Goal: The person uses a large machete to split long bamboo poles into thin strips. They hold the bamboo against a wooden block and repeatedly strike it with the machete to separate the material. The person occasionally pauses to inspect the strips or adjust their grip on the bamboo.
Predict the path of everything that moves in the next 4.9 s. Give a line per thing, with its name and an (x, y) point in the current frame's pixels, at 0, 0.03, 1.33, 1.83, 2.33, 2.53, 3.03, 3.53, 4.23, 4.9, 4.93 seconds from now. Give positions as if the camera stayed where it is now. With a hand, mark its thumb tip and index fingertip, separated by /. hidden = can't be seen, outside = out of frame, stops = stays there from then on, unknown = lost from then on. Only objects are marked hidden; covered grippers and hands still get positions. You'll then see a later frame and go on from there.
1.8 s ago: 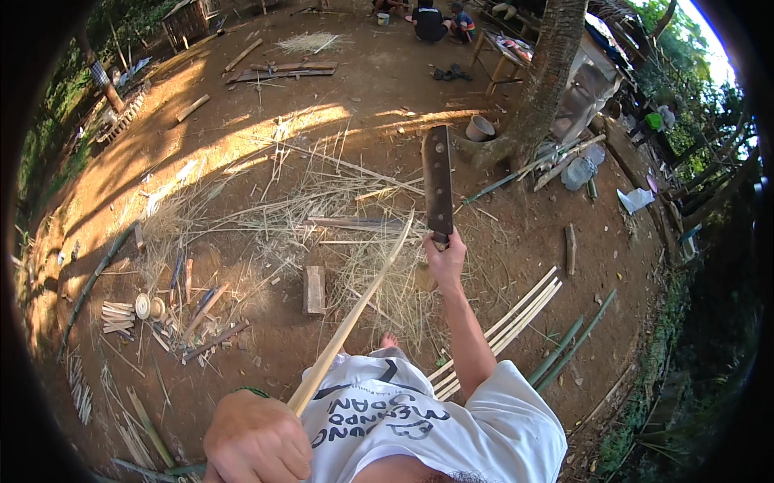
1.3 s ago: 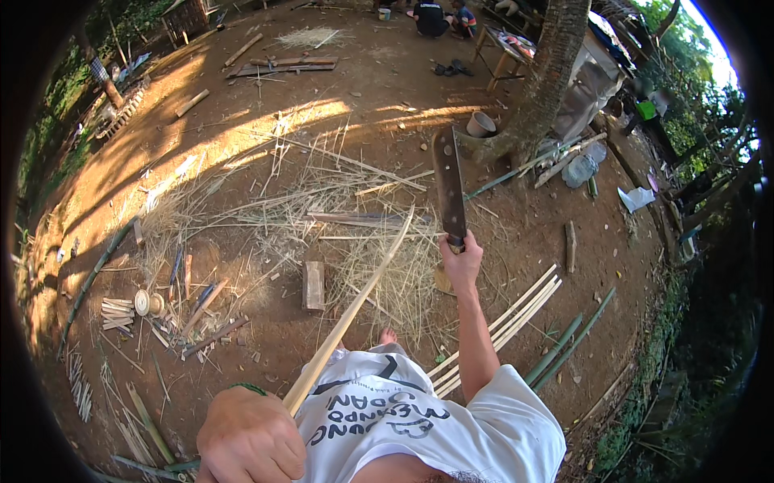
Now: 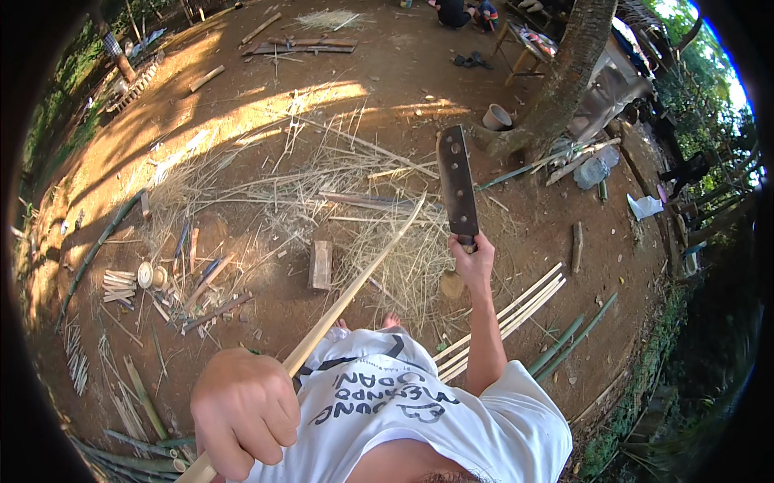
machete with wooden handle: (460, 199) (455, 200) (395, 207) (353, 235) (349, 230) (361, 222) (387, 219) (466, 234) (450, 354) (438, 319) (439, 319)
long split bamboo strip: (342, 299) (340, 304) (386, 290) (362, 292) (329, 297) (322, 294) (315, 292) (303, 287) (314, 268) stops
left hand: outside/(234, 433) outside/(232, 433) (211, 475)/(232, 439) (183, 460)/(219, 427) (185, 459)/(216, 425) (178, 454)/(211, 419) (176, 450)/(209, 420) (168, 437)/(200, 412) (166, 437)/(200, 415) (167, 433)/(209, 423) (168, 434)/(210, 425)
right hand: (453, 240)/(457, 236) (450, 242)/(453, 238) (390, 266)/(396, 252) (365, 290)/(363, 272) (363, 285)/(363, 271) (367, 281)/(369, 268) (387, 269)/(392, 256) (457, 261)/(467, 256) (452, 372)/(450, 368) (439, 340)/(444, 339) (439, 340)/(444, 339)

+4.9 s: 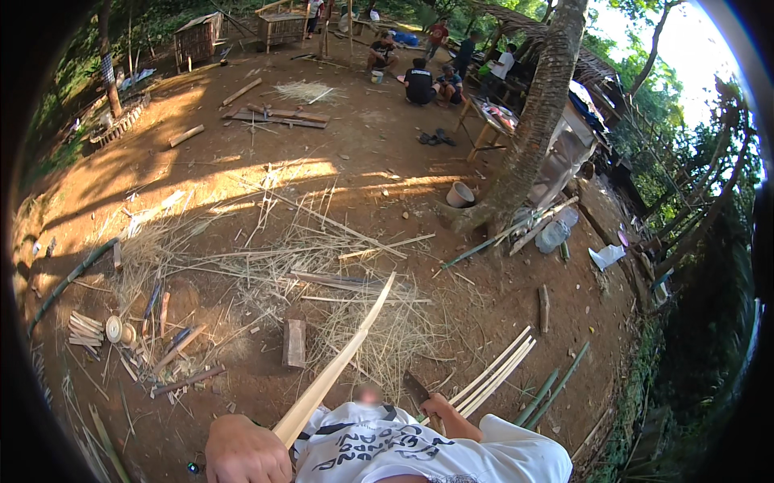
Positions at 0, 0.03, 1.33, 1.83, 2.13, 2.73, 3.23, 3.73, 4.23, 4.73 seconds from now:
machete with wooden handle: (420, 392) (420, 392) (417, 406) (418, 408) (417, 409) (416, 408) (414, 409) (413, 409) (409, 401) (365, 342)
long split bamboo strip: (342, 357) (343, 357) (342, 360) (346, 361) (347, 363) (352, 362) (345, 367) (327, 380) (307, 379) (277, 374)
left hand: outside outside outside outside outside outside outside outside outside (207, 456)/(216, 451)
right hand: (423, 412)/(427, 410) (422, 412)/(427, 410) (416, 422)/(423, 423) (418, 423)/(425, 425) (417, 423)/(425, 425) (416, 424)/(424, 422) (413, 421)/(419, 420) (414, 425)/(420, 420) (415, 422)/(416, 413) (381, 385)/(382, 361)

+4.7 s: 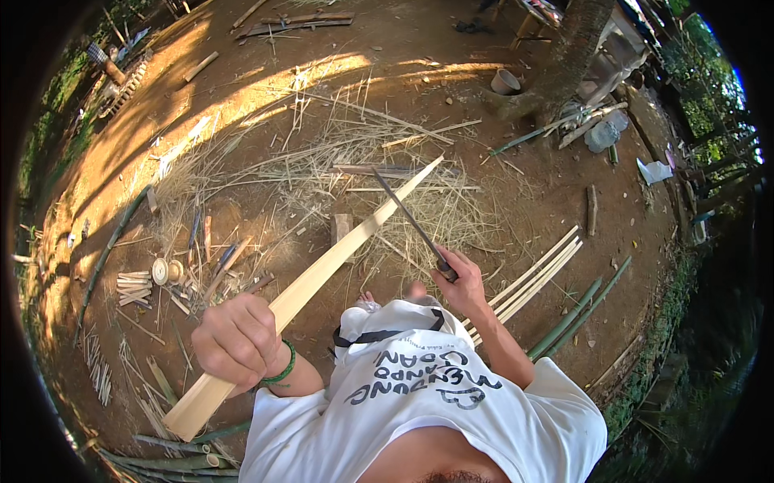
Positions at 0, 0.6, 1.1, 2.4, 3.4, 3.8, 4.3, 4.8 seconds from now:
machete with wooden handle: (417, 227) (348, 264) (345, 299) (429, 213) (410, 219) (410, 206) (413, 205) (427, 207)
long split bamboo strip: (321, 270) (349, 287) (401, 244) (380, 226) (373, 244) (355, 258) (348, 269) (365, 268)
left hand: (242, 391)/(255, 380) (269, 442)/(287, 401) (282, 428)/(293, 392) (201, 434)/(271, 388) (265, 413)/(254, 346) (267, 411)/(259, 354) (263, 441)/(264, 378) (273, 450)/(267, 382)
right hand: (436, 275)/(436, 248) (418, 314)/(394, 278) (427, 330)/(402, 297) (447, 245)/(451, 236) (432, 239)/(437, 236) (441, 237)/(446, 233) (442, 233)/(449, 230) (453, 229)/(458, 226)

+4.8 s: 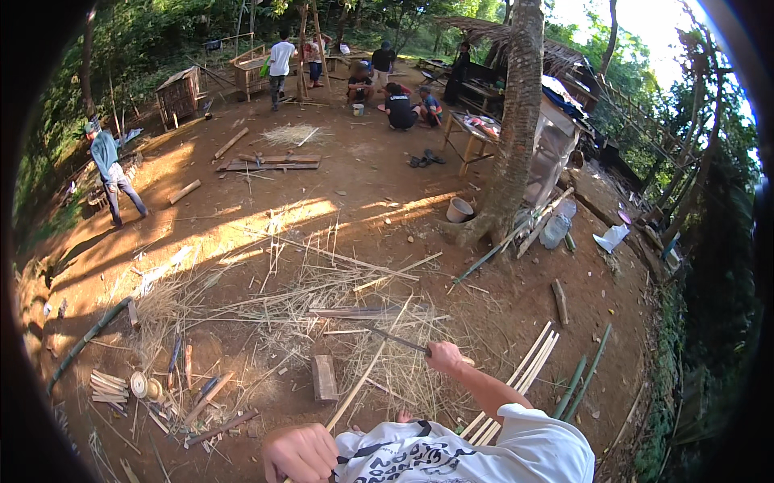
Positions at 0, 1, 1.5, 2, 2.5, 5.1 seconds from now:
machete with wooden handle: (402, 341) (392, 340) (384, 352) (368, 360) (365, 358) (427, 322)
long split bamboo strip: (362, 379) (359, 371) (339, 381) (333, 392) (345, 378) (326, 343)
left hand: outside/(289, 468) outside/(282, 462) outside outside outside unknown
right hand: (428, 355)/(432, 352) (415, 358)/(421, 356) (408, 371)/(412, 367) (402, 374)/(407, 369) (401, 369)/(406, 363) (437, 343)/(435, 344)

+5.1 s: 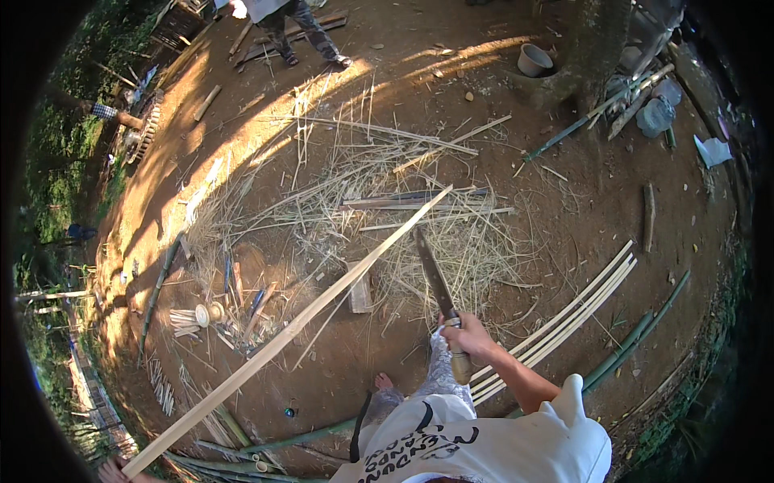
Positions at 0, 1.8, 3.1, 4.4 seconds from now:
machete with wooden handle: (439, 290) (195, 415) (193, 427) (328, 337)
long split bamboo strip: (302, 319) (343, 318) (211, 458) (245, 416)
right hand: (442, 330)/(442, 327) (401, 157)/(423, 143) (206, 452)/(187, 400) (364, 383)/(366, 366)

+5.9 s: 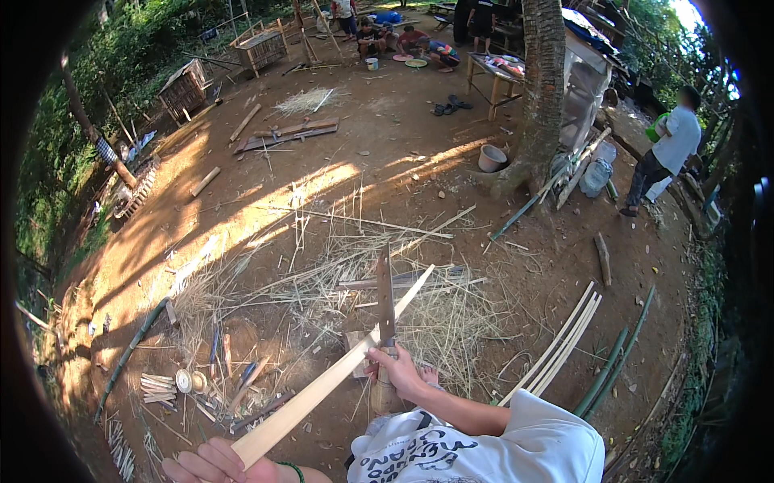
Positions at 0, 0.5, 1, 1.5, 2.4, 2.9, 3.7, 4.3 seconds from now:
machete with wooden handle: (386, 308) (374, 313) (340, 381) (343, 388) (388, 371) (370, 383) (408, 345) (378, 372)
long split bamboo strip: (337, 372) (295, 422) (241, 425) (280, 445) (339, 414) (336, 400) (344, 391) (345, 379)
left hand: outside/(195, 481) outside (148, 472)/(174, 452) outside outside outside outside outside
right hand: (370, 351)/(373, 350) (355, 354)/(362, 351) (347, 430)/(364, 419) (364, 431)/(378, 427) (418, 405)/(425, 402) (414, 405)/(414, 397) (435, 372)/(440, 370) (417, 391)/(418, 384)

